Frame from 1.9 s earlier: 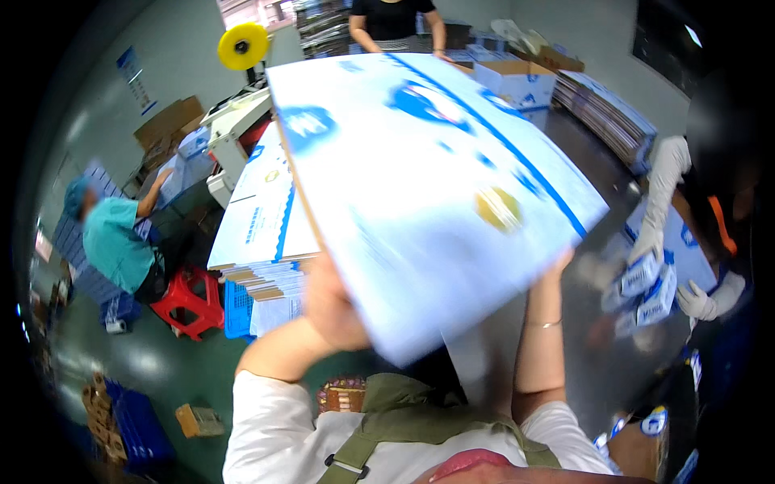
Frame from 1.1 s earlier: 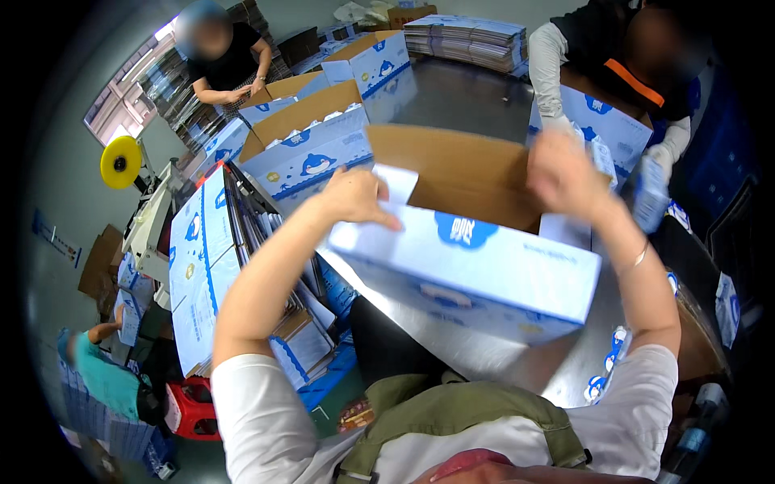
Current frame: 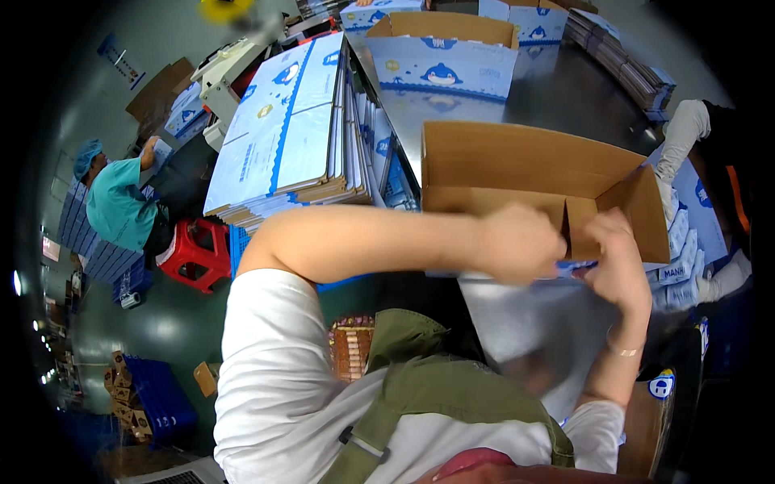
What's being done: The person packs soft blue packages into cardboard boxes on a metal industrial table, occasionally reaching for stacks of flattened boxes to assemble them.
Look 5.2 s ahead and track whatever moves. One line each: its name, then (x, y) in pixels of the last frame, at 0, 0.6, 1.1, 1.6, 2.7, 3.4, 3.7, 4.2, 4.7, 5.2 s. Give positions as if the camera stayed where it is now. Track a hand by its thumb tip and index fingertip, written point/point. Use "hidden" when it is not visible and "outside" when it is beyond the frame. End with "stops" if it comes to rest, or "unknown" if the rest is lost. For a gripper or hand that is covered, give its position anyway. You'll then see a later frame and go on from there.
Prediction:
blue printed cardboard box: (539, 196) (539, 207) (548, 154) (516, 129) stops
stack of flattened boxes: (297, 133) (297, 133) (297, 133) (292, 199) (299, 158) (296, 169) (301, 159) (297, 164) (305, 176) (302, 163)
left hand: (544, 274)/(539, 256) (469, 140)/(448, 132) (283, 288)/(259, 290) (286, 263)/(294, 251) (235, 184)/(255, 175) (260, 242)/(268, 241) (256, 240)/(265, 239) (255, 270)/(264, 269) (256, 281)/(265, 280) (256, 277)/(264, 277)
right hand: (583, 250)/(583, 231) (551, 254)/(548, 223) (568, 210)/(560, 189) (377, 220)/(394, 169) (386, 118)/(374, 125) (376, 154)/(371, 170) (374, 178)/(381, 174) (377, 172)/(379, 179) (377, 171)/(379, 178) (385, 184)/(382, 198)

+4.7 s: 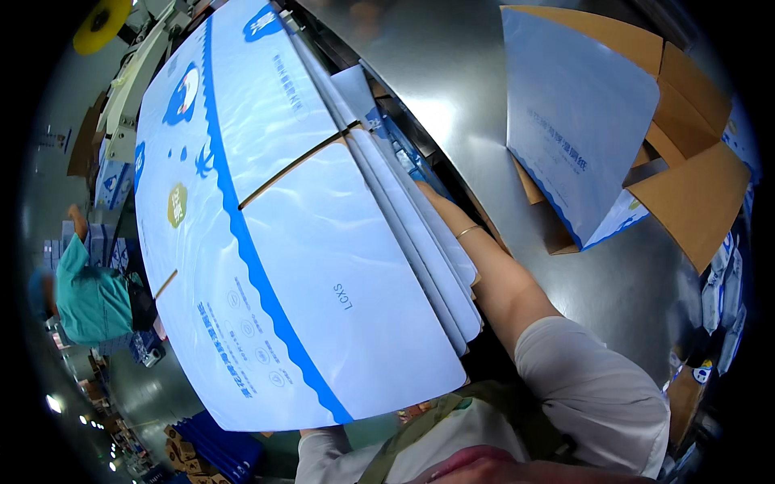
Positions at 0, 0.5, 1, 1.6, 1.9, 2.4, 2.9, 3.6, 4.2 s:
stack of flattened boxes: (297, 236) (283, 222) (280, 225) (332, 200) (315, 194) (296, 173) (277, 182) (277, 182) (271, 190)
blue plastic crate: (406, 151) (406, 151) (406, 151) (406, 151) (406, 151) (406, 151) (406, 151) (339, 268) (352, 267)
left hand: (285, 357)/(293, 347) (283, 353)/(290, 342) (282, 330)/(288, 315) (330, 306)/(340, 275) (318, 289)/(317, 262) (314, 265)/(316, 249) (446, 298)/(448, 287) (355, 258)/(369, 242) (376, 227)/(385, 205)
right hand: (392, 178)/(390, 177) (416, 204)/(408, 212) (414, 224)/(401, 235) (445, 247)/(423, 257) (437, 235)/(409, 234) (408, 205)/(389, 210) (560, 328)/(564, 303) (711, 134)/(712, 101) (709, 221)/(713, 201)

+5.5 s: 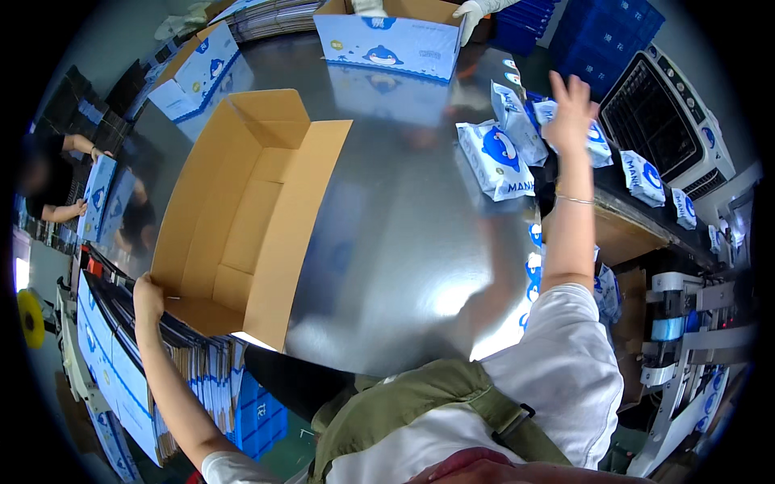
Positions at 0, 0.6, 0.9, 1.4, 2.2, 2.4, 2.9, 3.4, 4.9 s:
blue printed cardboard box: (245, 218) (248, 219) (268, 206) (264, 195) (246, 220) (246, 220) (246, 220) (246, 220) (280, 204)
soft blue wipes package: (581, 136) (477, 120) (424, 193) (212, 286) (216, 283) (216, 283) (216, 283) (216, 283) (188, 236)
soft blue wipes package: (496, 160) (496, 160) (496, 160) (496, 160) (496, 160) (496, 160) (431, 313) (410, 350) (198, 259)
soft blue wipes package: (517, 123) (517, 123) (517, 123) (517, 123) (407, 240) (412, 263) (429, 266) (429, 266) (258, 228)
soft blue wipes package: (643, 178) (643, 178) (643, 178) (643, 178) (643, 178) (455, 218) (444, 216) (442, 230) (211, 322)
soft blue wipes package: (684, 208) (684, 208) (684, 208) (684, 208) (491, 140) (480, 181) (447, 178) (453, 195) (249, 333)
left hand: (158, 287)/(162, 276) (157, 279)/(159, 274) (163, 265)/(166, 262) (158, 253)/(158, 248) (382, 260)/(394, 213) (381, 282)/(399, 232) (417, 361)/(433, 323) (385, 296)/(359, 266) (174, 284)/(172, 273)
right hand: (559, 123)/(554, 74) (491, 137)/(484, 101) (451, 214)/(451, 159) (237, 272)/(231, 261) (509, 183)/(498, 127) (488, 233)/(480, 169) (454, 202)/(439, 162) (458, 221)/(441, 179) (382, 296)/(394, 225)

